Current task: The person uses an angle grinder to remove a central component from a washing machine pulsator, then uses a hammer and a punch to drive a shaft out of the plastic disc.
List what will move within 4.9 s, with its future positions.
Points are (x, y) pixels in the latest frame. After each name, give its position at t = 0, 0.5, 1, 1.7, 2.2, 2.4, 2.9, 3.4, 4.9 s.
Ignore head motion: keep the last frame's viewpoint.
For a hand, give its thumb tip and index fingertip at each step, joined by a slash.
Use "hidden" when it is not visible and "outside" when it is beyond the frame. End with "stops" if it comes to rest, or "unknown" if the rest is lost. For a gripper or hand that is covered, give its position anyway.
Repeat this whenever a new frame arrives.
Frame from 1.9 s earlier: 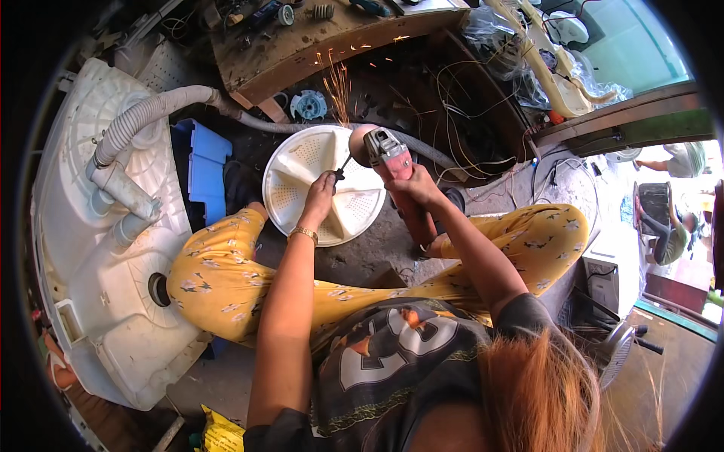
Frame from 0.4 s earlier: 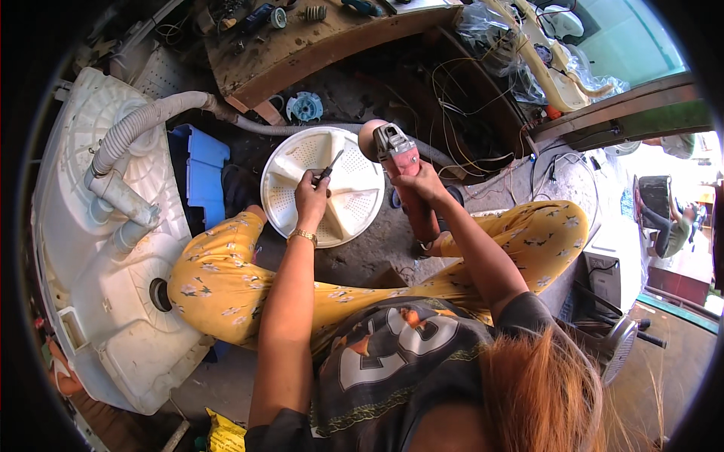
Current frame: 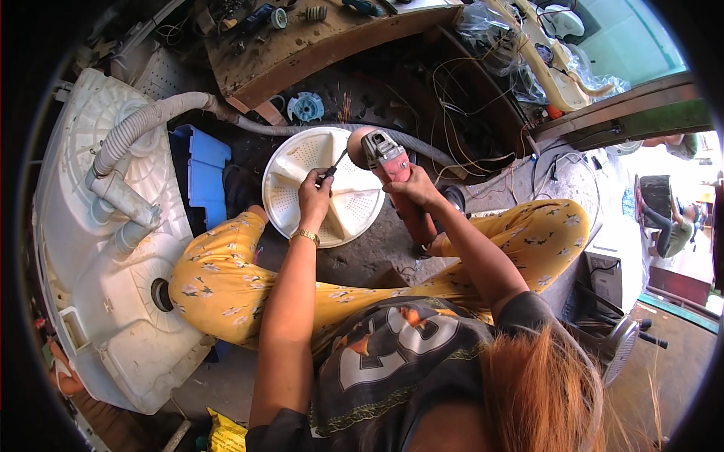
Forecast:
red angle grinder: (397, 174) (394, 173) (405, 163) (402, 164) (381, 168) (383, 166) (352, 156) (441, 61) (377, 1)
thin metal punch: (333, 167) (332, 169) (381, 230) stops
pale grinder power cord: hidden hidden hidden hidden (530, 181) (531, 188) (450, 186) stops
blue-handled screwdriver: (361, 7) (361, 7) (361, 7) (361, 7) (361, 7) (361, 7) (361, 7) (361, 7) (313, 19)
left hand: (331, 179)/(328, 175) (330, 180)/(330, 176) (384, 228)/(374, 201) (395, 214)/(395, 201) (371, 211)/(366, 188) (377, 212)/(372, 191) (362, 208)/(356, 189) (439, 140)/(408, 109) (303, 28)/(323, 17)
right hand: (386, 189)/(390, 170) (384, 188)/(387, 171) (395, 159)/(393, 154) (378, 171)/(388, 158) (544, 181)/(543, 184) (491, 217)/(492, 219) (481, 224)/(487, 211) (436, 98)/(434, 85) (375, 9)/(378, 13)

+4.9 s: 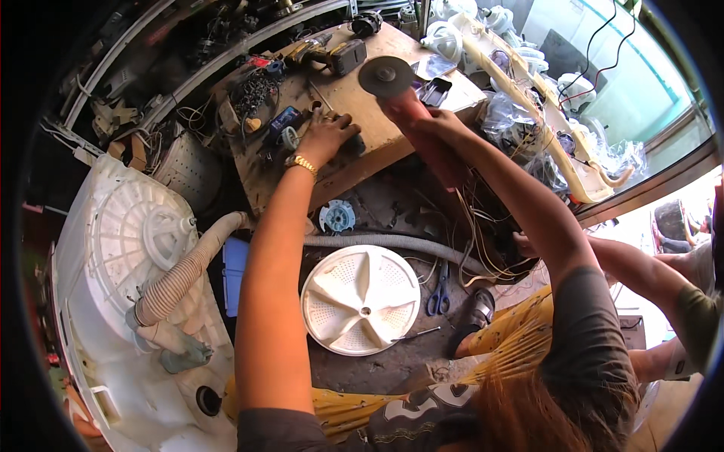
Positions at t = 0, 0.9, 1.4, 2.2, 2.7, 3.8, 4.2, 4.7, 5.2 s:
red angle grinder: (416, 122) (347, 102) (350, 104) (349, 83) (393, 127) stops
pale grinder power cord: (467, 226) (467, 226) (467, 226) (471, 197) (474, 177) (462, 217) (501, 234) stops
blue-handled screwdriver: (348, 132) (324, 136) stops
left hand: (338, 140)/(357, 126) (316, 152)/(323, 127) (315, 155)/(326, 128) (311, 147)/(325, 123) (316, 146)/(324, 120) (460, 213)/(468, 212) (474, 214)/(481, 213) (489, 212)/(496, 212) (358, 285)/(342, 278)
right hand: (412, 125)/(413, 125) (340, 102)/(350, 97) (342, 66)/(333, 46) (351, 109)/(339, 90) (485, 184)/(485, 175) (473, 234)/(470, 228) (533, 241)/(530, 237) (538, 255)/(539, 252) (545, 263)/(545, 258)

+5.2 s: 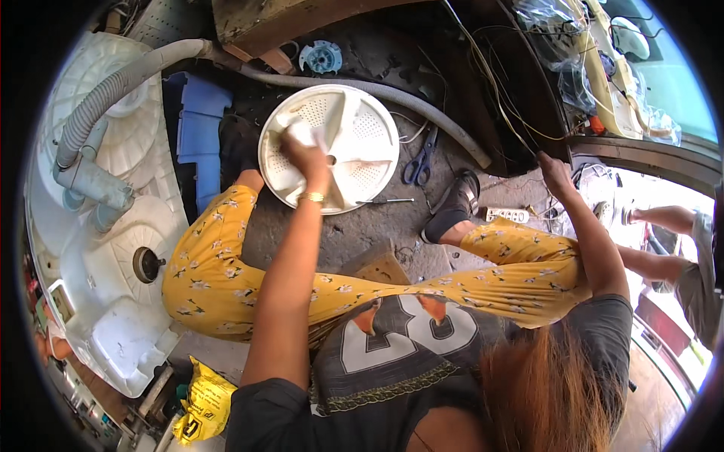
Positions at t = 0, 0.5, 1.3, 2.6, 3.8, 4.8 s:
thin metal punch: (387, 201) (375, 200) (369, 161) (233, 118) (300, 115) (312, 130)
white plastic pulsator disc: (329, 150) (337, 144) (320, 141) (314, 131) stops
claw hammer: hidden hidden hidden (509, 257) (530, 254) (442, 206)
pale grinder power cord: (500, 104) (471, 106) stops
left hand: (315, 132)/(297, 123) (281, 147)/(263, 131) (304, 163)/(284, 141) (240, 123)/(235, 107) (305, 117)/(304, 110) (314, 129)/(316, 121)
right hand: (538, 163)/(539, 159) (382, 198)/(385, 195) (384, 169)/(381, 153) (504, 141)/(510, 142) (531, 204)/(526, 210) (475, 65)/(454, 56)

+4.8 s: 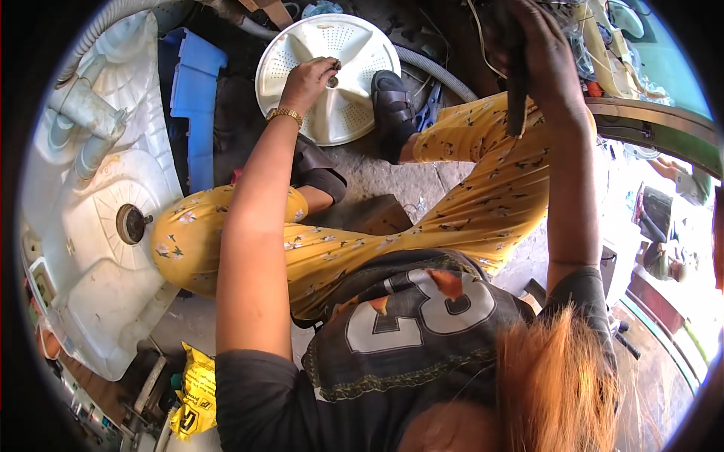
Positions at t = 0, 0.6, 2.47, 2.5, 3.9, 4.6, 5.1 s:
claw hammer: (515, 62) (389, 22) (423, 32) (416, 32) (388, 14) (418, 25) (444, 28)
right hand: outside (384, 38)/(392, 36) (397, 45)/(404, 50) (391, 47)/(399, 51) (377, 38)/(389, 41) (400, 49)/(408, 55) (419, 48)/(425, 56)

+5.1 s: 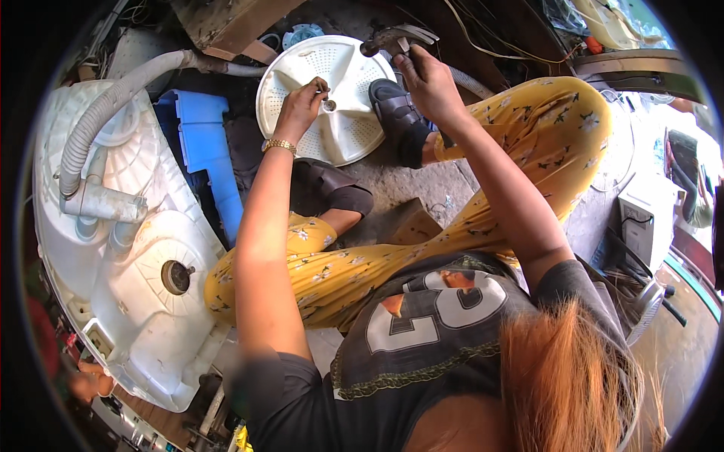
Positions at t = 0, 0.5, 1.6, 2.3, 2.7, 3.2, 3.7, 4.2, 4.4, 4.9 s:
thin metal punch: (320, 90) (333, 92) (322, 87) (332, 92) (329, 93) (328, 103) (330, 90) (333, 93) stops
claw hammer: (402, 45) (391, 56) (407, 14) (385, 51) (341, 68) (347, 81) (394, 40) (383, 52) (378, 55) (346, 64)
right hand: (397, 59)/(406, 63) (385, 73)/(396, 75) (400, 28)/(406, 31) (381, 67)/(390, 65) (349, 85)/(357, 77) (347, 90)/(356, 88) (387, 54)/(400, 58) (379, 69)/(387, 67) (374, 72)/(382, 70) (354, 76)/(363, 73)

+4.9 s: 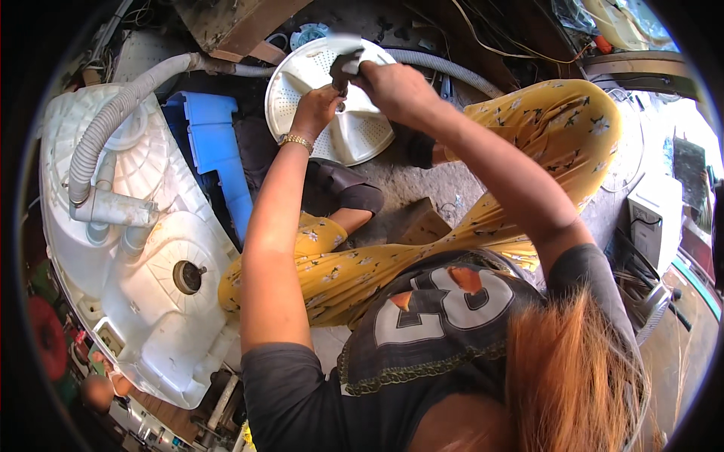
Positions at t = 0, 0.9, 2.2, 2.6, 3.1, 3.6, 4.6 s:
thin metal punch: (339, 97) (323, 93) (333, 101) (321, 94) (271, 160) (213, 127) (146, 372)
white plastic pulsator disc: (336, 103) (336, 103) (336, 103) (336, 103) (326, 105) (318, 96) (296, 240)
claw hammer: (350, 67) (401, 30) (324, 85) (336, 55) (424, 79) hidden hidden
left hand: (341, 99)/(343, 92) (327, 93)/(326, 90) (335, 105)/(334, 100) (326, 93)/(322, 92) (272, 125)/(269, 132) (239, 124)/(238, 111) (162, 383)/(153, 325)
right hand: (358, 79)/(368, 75) (392, 45)/(407, 51) (337, 94)/(343, 88) (338, 73)/(356, 62) (424, 83)/(422, 72) (415, 56)/(411, 66) (502, 141)/(497, 82)

